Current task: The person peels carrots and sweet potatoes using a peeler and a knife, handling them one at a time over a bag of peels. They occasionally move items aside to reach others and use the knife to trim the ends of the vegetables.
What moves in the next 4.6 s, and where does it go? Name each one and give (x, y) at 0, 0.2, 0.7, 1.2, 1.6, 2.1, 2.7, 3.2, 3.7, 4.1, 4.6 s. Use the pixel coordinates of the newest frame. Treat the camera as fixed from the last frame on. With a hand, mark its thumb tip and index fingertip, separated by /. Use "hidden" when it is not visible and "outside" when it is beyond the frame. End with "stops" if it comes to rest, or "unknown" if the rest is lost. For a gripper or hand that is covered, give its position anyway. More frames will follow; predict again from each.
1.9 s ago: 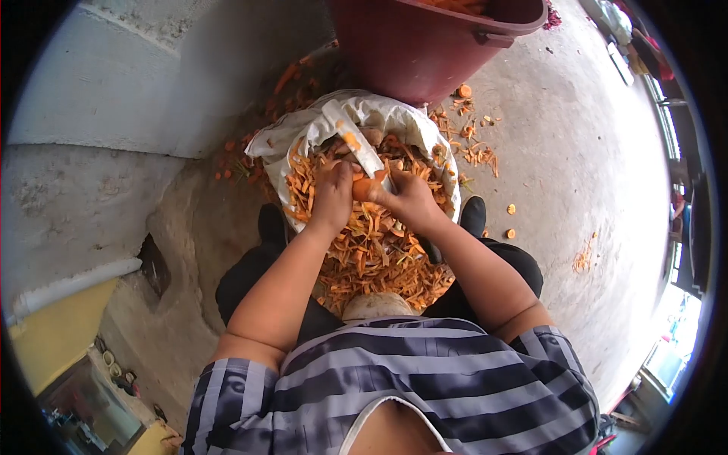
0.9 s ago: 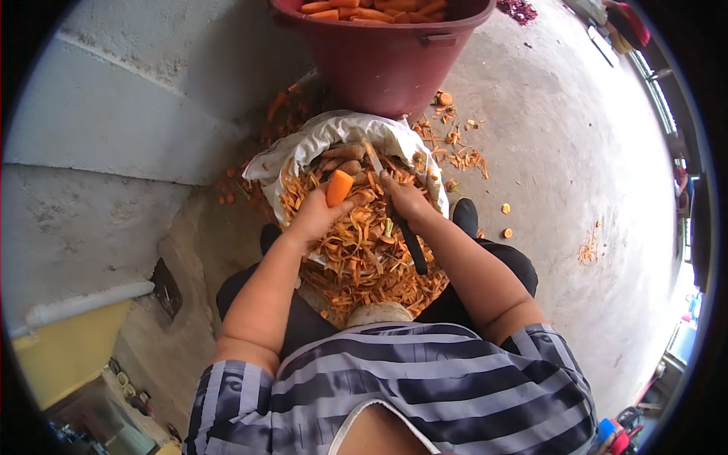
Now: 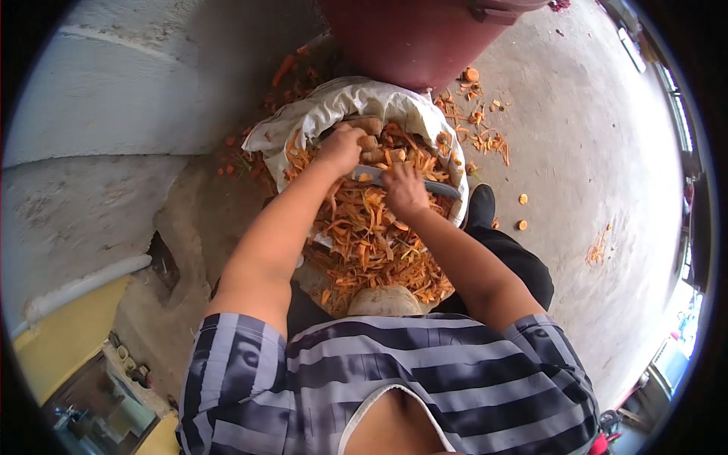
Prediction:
orange Y-shaped peeler: hidden hidden (347, 186) (361, 208) (431, 171) (398, 149) (396, 155) (374, 186) (414, 158) (428, 135) (413, 156)
thick tapered carrot: hidden hidden (329, 139) (299, 187) (347, 190) (358, 196) (363, 199) (360, 212) (352, 206) (358, 213) (361, 211)
left hand: (357, 146)/(363, 134) (371, 143)/(376, 137) (350, 142)/(352, 136) (290, 186)/(306, 173) (335, 171)/(363, 175) (346, 174)/(367, 183) (347, 177)/(372, 185) (349, 187)/(375, 184) (341, 187)/(367, 190) (351, 195)/(374, 199) (351, 194)/(374, 195)
right hand: (387, 189)/(386, 179) (346, 205)/(343, 195) (335, 214)/(327, 199) (379, 234)/(374, 215) (421, 152)/(428, 141) (407, 120)/(407, 121) (417, 130)/(402, 126) (378, 157)/(373, 146) (429, 124)/(428, 114) (451, 111)/(451, 107) (427, 123)/(424, 117)

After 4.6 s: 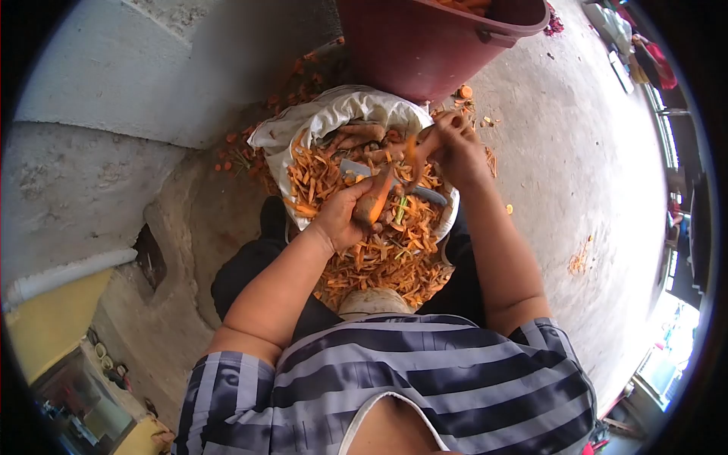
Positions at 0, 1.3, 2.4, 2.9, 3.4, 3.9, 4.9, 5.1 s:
orange Y-shaped peeler: (425, 149) (431, 138) (388, 188) (391, 185) (400, 173) (413, 151) (416, 156) (397, 176)
right hand: (440, 121)/(436, 118) (453, 114)/(452, 113) (398, 156)/(394, 149) (397, 162)/(391, 155) (411, 140)/(406, 137) (426, 122)/(425, 120) (429, 123)/(426, 120) (406, 144)/(404, 138)

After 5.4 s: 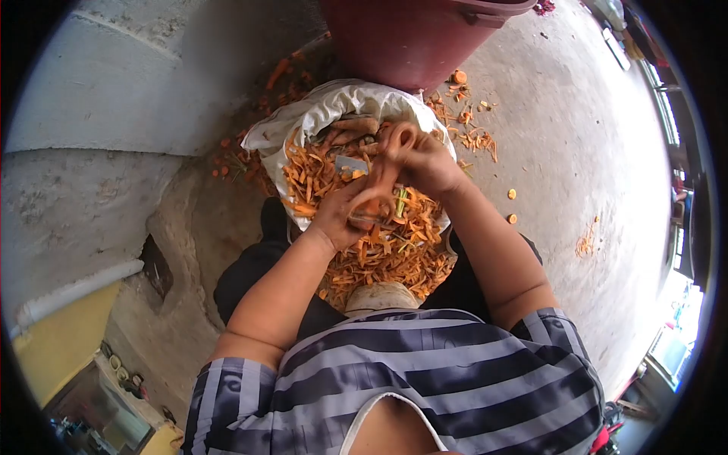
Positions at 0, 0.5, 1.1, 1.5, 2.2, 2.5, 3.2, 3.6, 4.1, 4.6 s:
large black-handled knife: (355, 167) (355, 167) (355, 167) (355, 167) (355, 167) (355, 167) (355, 167) (355, 167) (379, 174) (369, 187)
orange Y-shaped peeler: (383, 182) (381, 186) (406, 145) (408, 147) (420, 127) (422, 126) (405, 145) (421, 124) (346, 161) hidden
thick tapered carrot: (366, 209) (369, 212) (374, 202) (373, 202) (377, 204) (376, 204) (368, 202) (366, 199) (326, 201) (323, 206)
left hand: (365, 176)/(384, 174) (365, 178)/(384, 178) (369, 179)/(387, 182) (368, 179)/(385, 184) (376, 186)/(389, 182) (374, 184)/(388, 183) (366, 181)/(378, 181) (362, 179)/(380, 184) (324, 185)/(335, 184) (327, 197)/(334, 180)
right hand: (393, 142)/(387, 138) (390, 150)/(384, 141) (416, 117)/(415, 113) (416, 114)/(413, 112) (432, 104)/(431, 104) (439, 102)/(438, 102) (417, 111)/(412, 113) (438, 100)/(437, 103) (390, 177)/(401, 168) (391, 198)/(393, 175)

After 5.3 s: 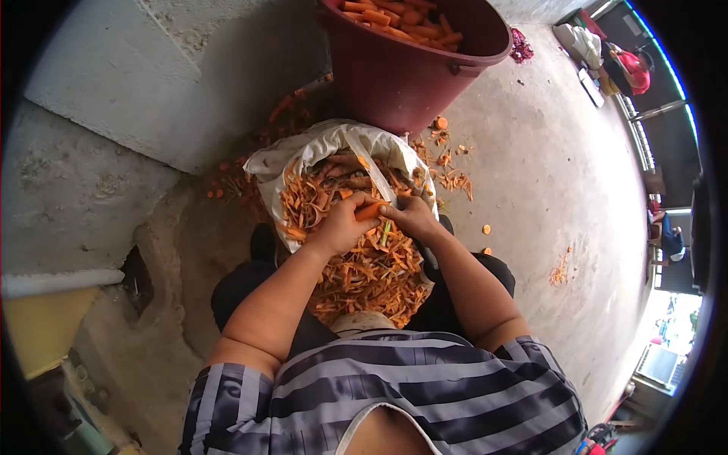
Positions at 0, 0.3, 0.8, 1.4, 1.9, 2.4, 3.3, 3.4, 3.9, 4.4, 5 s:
large black-handled knife: (386, 191) (373, 185) (372, 187) (367, 190) (383, 174) (377, 178) (422, 224) (417, 223) (402, 188) (376, 189) (376, 189)
orange Y-shaped peeler: hidden hidden hidden hidden hidden hidden hidden hidden hidden (340, 210) (414, 177)
thick tapered carrot: (366, 213) (361, 204) (355, 206) (350, 210) (366, 194) (369, 201) outside hidden hidden hidden hidden
long tapered carrot: (345, 160) (345, 160) (345, 160) (345, 160) (345, 160) (345, 160) (345, 160) (345, 160) (339, 160) (332, 160) (360, 195)
left hand: (380, 221)/(377, 209) (373, 203)/(369, 192) (353, 183)/(363, 183) (341, 181)/(356, 186) (369, 205)/(362, 188) (375, 211)/(368, 201) (356, 14)/outside (393, 32)/(378, 19) (368, 160)/(376, 156) (338, 166)/(341, 151) (355, 199)/(369, 191)
right hand: (379, 207)/(387, 210) (370, 199)/(382, 207) (359, 225)/(387, 197) (354, 210)/(375, 211) (366, 204)/(388, 181) (368, 207)/(386, 200) (405, 245)/(418, 234) (407, 245)/(415, 230) (374, 201)/(373, 196) (348, 222)/(343, 208) (423, 162)/(424, 165)

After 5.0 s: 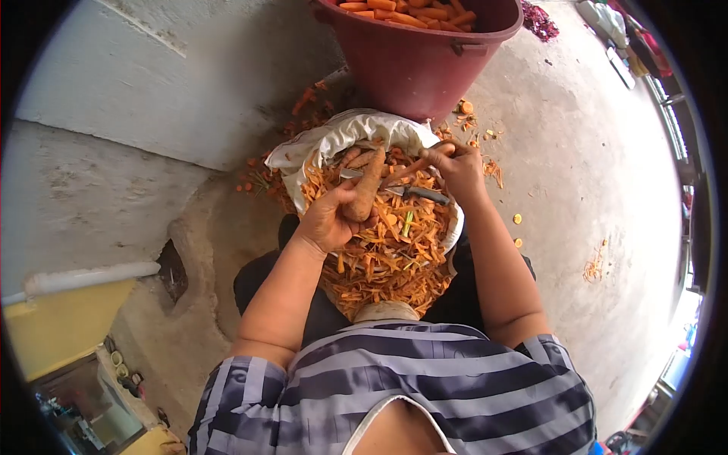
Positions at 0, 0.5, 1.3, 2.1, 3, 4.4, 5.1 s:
orange Y-shaped peeler: (413, 168) (393, 147) (382, 174) (381, 195) (419, 163) (391, 203) (423, 157)
long tapered carrot: (366, 188) (366, 188) (368, 203) (373, 201) (375, 209) (380, 214) (385, 220)
left hand: (351, 194)/(368, 184) (353, 176)/(372, 182) (360, 183)/(377, 181) (362, 189)/(380, 190) (370, 195)/(389, 198) (376, 188)/(393, 192) (380, 200)/(394, 206)
right hand: (422, 152)/(426, 155) (427, 119)/(418, 123) (399, 145)/(396, 142) (385, 161)/(385, 164) (431, 127)/(431, 131) (387, 169)/(392, 170) (434, 129)/(437, 135)

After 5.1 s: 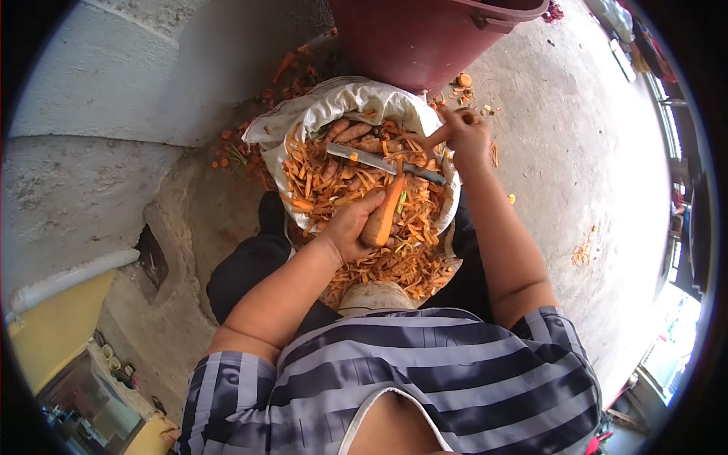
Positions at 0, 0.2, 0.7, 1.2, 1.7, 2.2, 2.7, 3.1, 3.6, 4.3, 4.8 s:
large black-handled knife: (387, 165) (387, 165) (387, 165) (387, 165) (387, 165) (387, 165) (387, 165) (387, 165) (387, 165) (387, 165) (359, 161)
orange Y-shaped peeler: (430, 141) (407, 180) (403, 186) (422, 151) (424, 150) (429, 150) (411, 172) (391, 199) (400, 182) (393, 183) hidden
long tapered carrot: (384, 213) (375, 204) (377, 208) (371, 209) (375, 210) (375, 212) (375, 220) (369, 205) (375, 216) (365, 210) (325, 207)
left hand: (379, 191)/(395, 196) (371, 183)/(387, 187) (370, 183)/(391, 193) (373, 183)/(393, 189) (373, 184)/(393, 195) (376, 184)/(391, 188) (375, 185)/(394, 193) (369, 177)/(391, 184) (371, 185)/(391, 188) (362, 181)/(379, 186) (317, 183)/(334, 185)
right hand: (445, 109)/(447, 116) (410, 135)/(413, 140) (401, 144)/(408, 146) (432, 113)/(434, 123) (432, 116)/(434, 124) (438, 110)/(439, 116) (414, 121)/(418, 126) (385, 152)/(396, 156) (400, 140)/(409, 147) (390, 138)/(395, 140) (376, 163)/(388, 146)

